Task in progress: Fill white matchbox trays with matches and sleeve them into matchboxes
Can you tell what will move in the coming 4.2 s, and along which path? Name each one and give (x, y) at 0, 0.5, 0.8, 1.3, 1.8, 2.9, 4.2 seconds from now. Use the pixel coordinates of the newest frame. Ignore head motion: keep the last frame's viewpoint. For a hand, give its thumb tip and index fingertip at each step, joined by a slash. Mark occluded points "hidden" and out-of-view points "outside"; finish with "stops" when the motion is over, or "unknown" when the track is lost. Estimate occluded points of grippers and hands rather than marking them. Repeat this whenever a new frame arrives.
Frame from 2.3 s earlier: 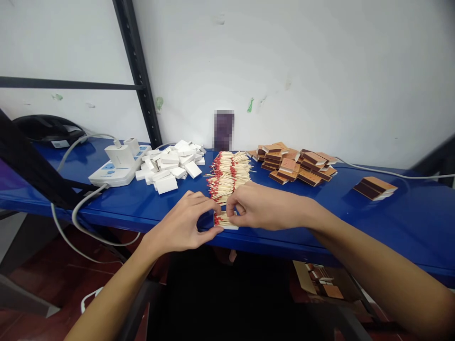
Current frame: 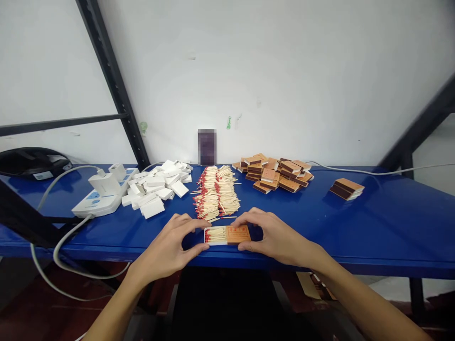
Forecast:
white matchbox tray: (216, 236) (215, 237) (213, 237) (205, 237) hidden hidden hidden
brown matchbox sleeve: (238, 234) (236, 235) (230, 235) (216, 236) (215, 239) (351, 178) (350, 181)
left hand: (206, 244)/(209, 228) (205, 244)/(209, 229) (206, 245)/(209, 229) (208, 248)/(207, 232) (209, 248)/(201, 248) (207, 239)/(203, 236) (151, 208)/(146, 195)
right hand: (238, 246)/(234, 230) (237, 250)/(231, 232) (229, 251)/(223, 232) (217, 252)/(209, 236) (214, 252)/(205, 239) (339, 180)/(344, 177) (278, 193)/(270, 185)

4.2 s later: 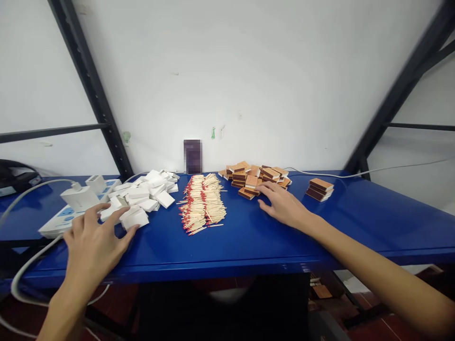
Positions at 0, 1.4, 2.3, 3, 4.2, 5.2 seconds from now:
white matchbox tray: (134, 219) (202, 250) stops
brown matchbox sleeve: (248, 193) hidden hidden (243, 218) stops
left hand: (134, 222)/(129, 208) (197, 263)/(210, 255) (188, 233)/(178, 245) (179, 233)/(160, 250) (198, 253)/(195, 242) (202, 261)/(199, 248)
right hand: (261, 200)/(254, 192) (225, 222)/(223, 222) (222, 218)/(227, 222) (210, 221)/(217, 224) (222, 226)/(221, 228) (230, 240)/(230, 237)

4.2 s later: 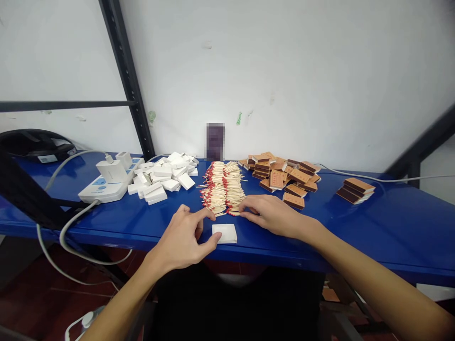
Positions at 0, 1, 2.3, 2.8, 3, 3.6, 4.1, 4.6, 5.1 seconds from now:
small bunch of red-tipped matches: (235, 213) (241, 220) (222, 232) (222, 232) (223, 237) (226, 240) stops
left hand: (218, 234)/(214, 224) (222, 242)/(219, 230) (223, 238)/(218, 229) (223, 239)/(218, 228) (223, 239)/(220, 224) (226, 244)/(222, 230) stops
right hand: (242, 213)/(240, 215) (250, 226)/(250, 224) (232, 238)/(238, 238) (230, 233)/(234, 236) (231, 235)/(234, 242) (243, 213)/(241, 215) (243, 212)/(243, 217) (244, 216)/(245, 219) (244, 216)/(246, 219)

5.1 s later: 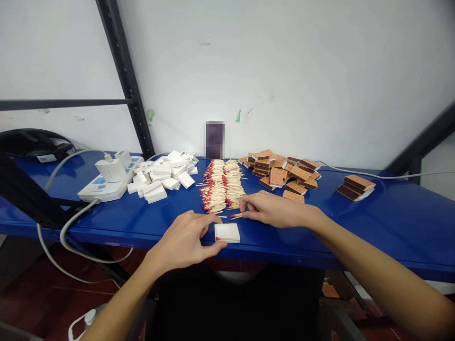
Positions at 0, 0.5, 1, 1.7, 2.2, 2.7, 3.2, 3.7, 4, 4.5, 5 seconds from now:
small bunch of red-tipped matches: (238, 216) (238, 216) (238, 217) (228, 225) (226, 228) (224, 230) (224, 231) (227, 235) stops
left hand: (225, 242)/(221, 226) (225, 242)/(221, 226) (225, 242)/(222, 226) (224, 240)/(219, 227) (223, 239)/(220, 225) (225, 241)/(219, 226) (222, 239)/(220, 228) (224, 239)/(219, 236) stops
right hand: (244, 214)/(246, 216) (243, 214)/(245, 217) (246, 216)/(248, 219) (239, 230)/(245, 230) (228, 233)/(234, 238) (231, 233)/(238, 239) (224, 228)/(233, 235) (243, 213)/(243, 214) (241, 212)/(238, 212) (241, 213)/(239, 215) (242, 215)/(245, 217)

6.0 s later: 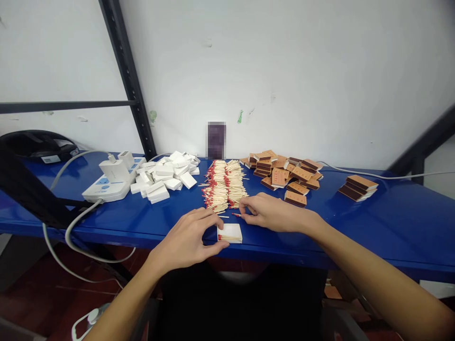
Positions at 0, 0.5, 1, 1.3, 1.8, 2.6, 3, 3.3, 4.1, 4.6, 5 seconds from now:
small bunch of red-tipped matches: (240, 215) (241, 216) (243, 214) (245, 214) (242, 214) (229, 233) stops
left hand: (227, 243)/(221, 233) (227, 242)/(221, 233) (228, 242)/(222, 233) (225, 241)/(222, 226) (224, 243)/(223, 220) (222, 244)/(223, 226) stops
right hand: (243, 217)/(246, 219) (249, 218)/(252, 220) (254, 215)/(254, 218) (253, 216)/(256, 219) (250, 214)/(250, 215) (240, 239)/(231, 243) (241, 243)/(228, 243) (242, 244)/(229, 245) (242, 250)/(229, 249) (241, 252)/(226, 240) (242, 253)/(229, 241)

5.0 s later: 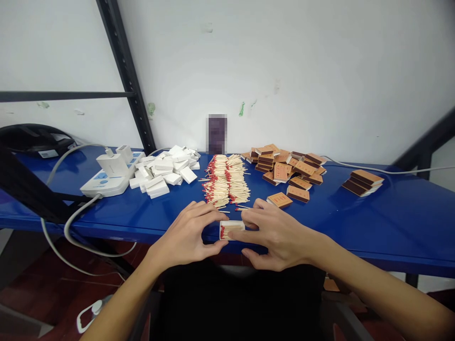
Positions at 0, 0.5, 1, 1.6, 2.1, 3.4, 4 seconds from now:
right hand: (243, 249)/(230, 236) (244, 248)/(228, 237) (244, 246)/(230, 239) (242, 245)/(228, 236) (241, 244)/(228, 237) (251, 208)/(251, 209) (250, 210)/(251, 213)

